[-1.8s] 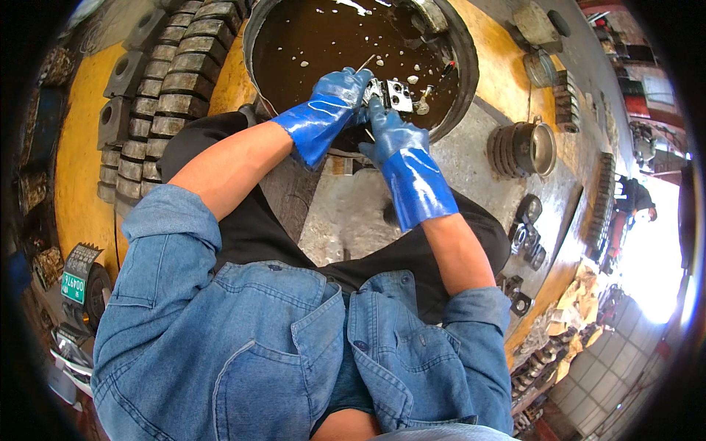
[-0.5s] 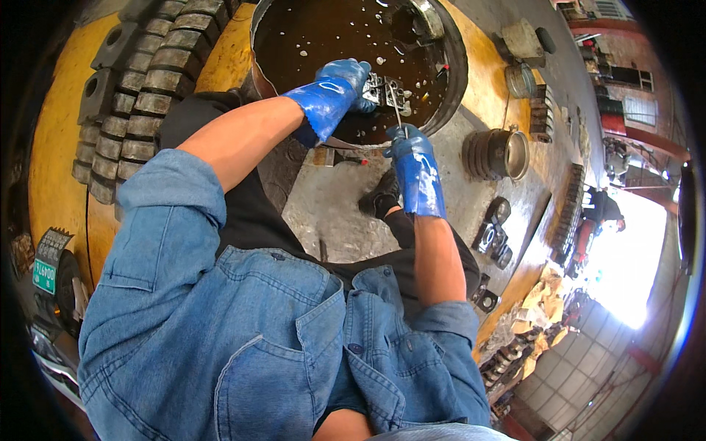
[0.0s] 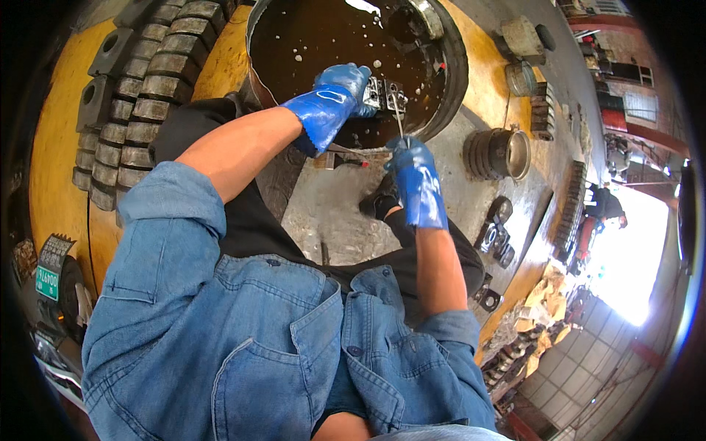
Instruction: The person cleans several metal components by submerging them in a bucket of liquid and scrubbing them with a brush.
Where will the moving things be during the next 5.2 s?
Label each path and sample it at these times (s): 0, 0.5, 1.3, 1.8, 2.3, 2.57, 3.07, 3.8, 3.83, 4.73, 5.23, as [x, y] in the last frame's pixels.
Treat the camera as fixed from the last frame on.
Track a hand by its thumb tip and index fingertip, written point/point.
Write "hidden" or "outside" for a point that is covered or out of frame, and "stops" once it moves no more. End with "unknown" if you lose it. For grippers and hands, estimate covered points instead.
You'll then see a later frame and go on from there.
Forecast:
metal bearing cap block with holes: [384, 96] [376, 92] [377, 92] [376, 92] [377, 92] [375, 92] [374, 91] stops
thin bent metal rod: [398, 116] [389, 109] [392, 115] [389, 116] [389, 111] [389, 114] [394, 102] [393, 112] [393, 112] [391, 110] [385, 106]

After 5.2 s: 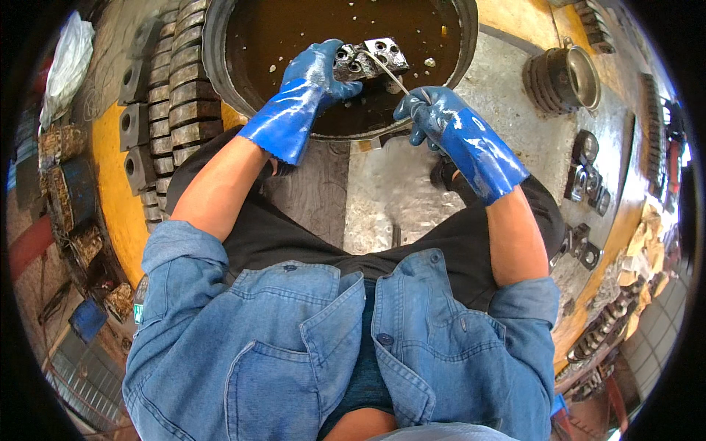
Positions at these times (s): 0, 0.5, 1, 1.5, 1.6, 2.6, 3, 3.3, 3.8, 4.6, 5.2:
thin bent metal rod: [388, 73] [392, 74] [400, 49] [386, 58] [385, 59] [377, 62] [400, 46] [420, 59] [421, 60] [414, 62] [439, 44]
right hand: [405, 98]/[399, 114] [410, 97]/[406, 115] [423, 83]/[410, 94] [399, 87]/[392, 98] [399, 90]/[389, 100] [394, 90]/[391, 104] [415, 78]/[411, 87] [440, 91]/[431, 103] [428, 95]/[425, 102] [428, 93]/[422, 105] [452, 84]/[437, 92]

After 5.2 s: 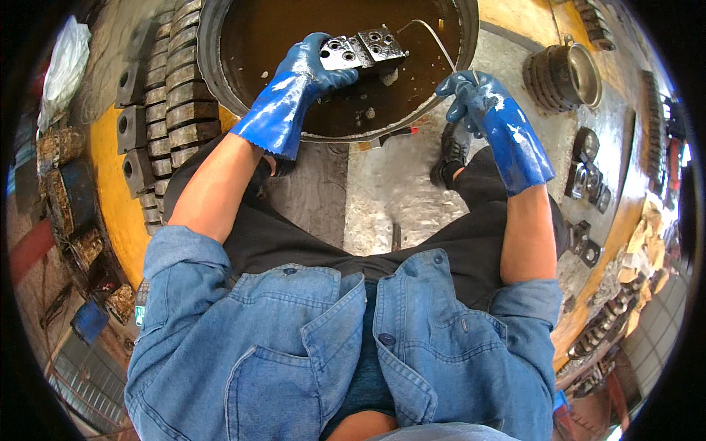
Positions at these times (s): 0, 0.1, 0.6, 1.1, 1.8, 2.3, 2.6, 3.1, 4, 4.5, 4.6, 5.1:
thin bent metal rod: [439, 43] [430, 45] [416, 53] [407, 59] [407, 62] [412, 59] [387, 39] [369, 45] [356, 62] [372, 45] [352, 54] [364, 60]
right hand: [452, 84]/[437, 92] [444, 82]/[430, 90] [425, 85]/[422, 96] [425, 90]/[425, 87] [423, 88]/[422, 88] [432, 90]/[437, 96] [414, 72]/[408, 86] [393, 74]/[391, 87] [365, 89]/[358, 103] [383, 78]/[373, 93] [368, 82]/[357, 96] [371, 88]/[364, 101]

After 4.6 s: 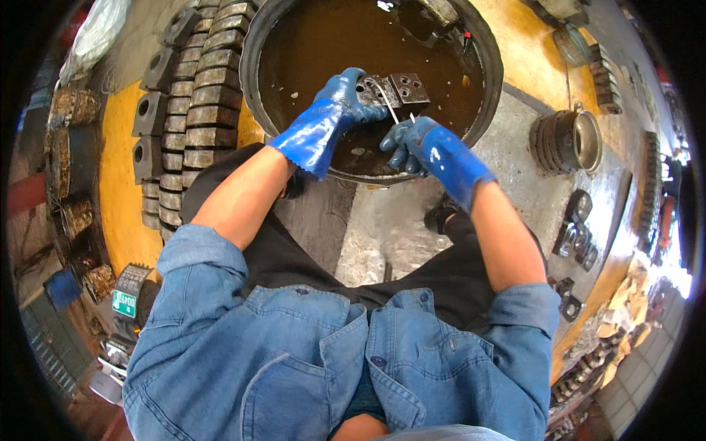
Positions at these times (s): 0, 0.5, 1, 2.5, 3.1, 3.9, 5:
thin bent metal rod: [387, 103] [396, 110] [435, 93] [446, 89] [400, 97] [533, 100] [443, 54]
left hand: [381, 110]/[362, 75] [387, 119]/[372, 80] [381, 107]/[359, 74] [384, 111]/[363, 76] [384, 107]/[356, 62] [384, 113]/[366, 76] [390, 121]/[373, 88]
right hand: [397, 131]/[384, 142] [398, 138]/[389, 147] [442, 122]/[432, 137] [452, 123]/[447, 131] [411, 126]/[406, 140] [537, 124]/[540, 128] [457, 82]/[455, 89]

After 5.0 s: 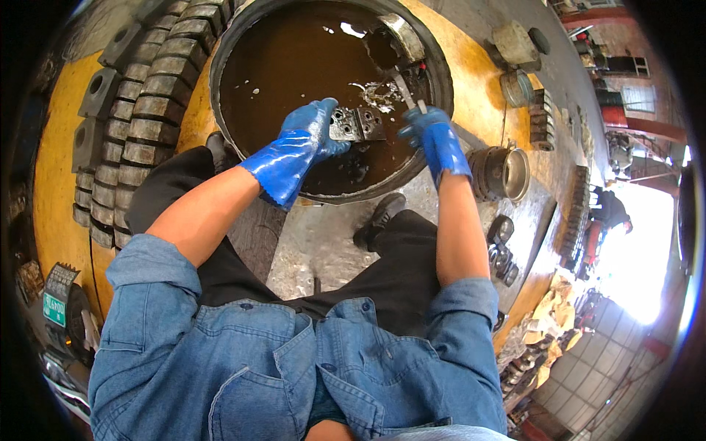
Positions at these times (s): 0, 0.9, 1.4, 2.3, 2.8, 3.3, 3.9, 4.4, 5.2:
metal bearing cap block with holes: [355, 125] [360, 129] [363, 128] [369, 125] [349, 114] [345, 101] [353, 117] stops
brush with red-tipped black handle: [414, 66] [414, 66] [418, 74] [420, 100] [369, 114] [379, 87] [392, 105] [399, 99] [393, 93]
left hand: [343, 144]/[333, 110] [347, 149]/[338, 113] [352, 146]/[341, 116] [352, 135]/[340, 110] [342, 133]/[325, 80] [337, 126]/[320, 82] [342, 137]/[332, 98] [340, 134]/[329, 94] [336, 132]/[324, 86]
right hand: [409, 116]/[405, 121] [454, 129]/[458, 124] [420, 88]/[433, 92] [415, 94]/[414, 104] [368, 118]/[364, 102] [377, 86]/[374, 81] [385, 99]/[390, 104] [392, 92]/[393, 86] [392, 88]/[393, 81]

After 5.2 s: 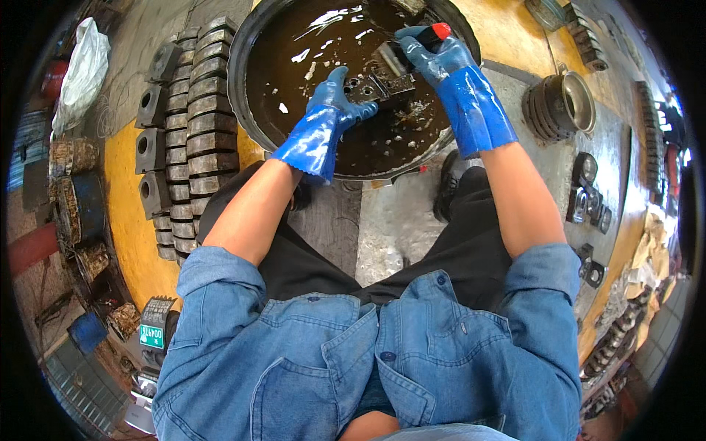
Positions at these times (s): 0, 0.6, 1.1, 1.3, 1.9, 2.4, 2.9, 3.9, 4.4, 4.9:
metal bearing cap block with holes: [378, 86] [340, 97] [347, 109] [355, 85] [383, 92] [384, 92] [387, 92] [391, 95] [386, 89] [386, 87]
brush with red-tipped black handle: [407, 50] [412, 55] [414, 54] [407, 45] [400, 74] [404, 54] [408, 51] [427, 63] [427, 62] [420, 64]
left hand: [371, 108]/[343, 70] [323, 80]/[325, 87] [329, 76]/[337, 90] [350, 75]/[347, 80] [377, 111]/[351, 64] [372, 114]/[348, 67] [378, 116]/[356, 74] [382, 120]/[364, 75] [378, 112]/[359, 70] [377, 110]/[353, 65]
right hand: [401, 45]/[400, 39] [401, 51]/[398, 43] [407, 53]/[405, 43] [404, 42]/[401, 30] [402, 79]/[388, 69] [403, 55]/[395, 46] [401, 37]/[412, 45] [416, 62]/[422, 66] [421, 62]/[416, 53] [421, 61]/[410, 52]

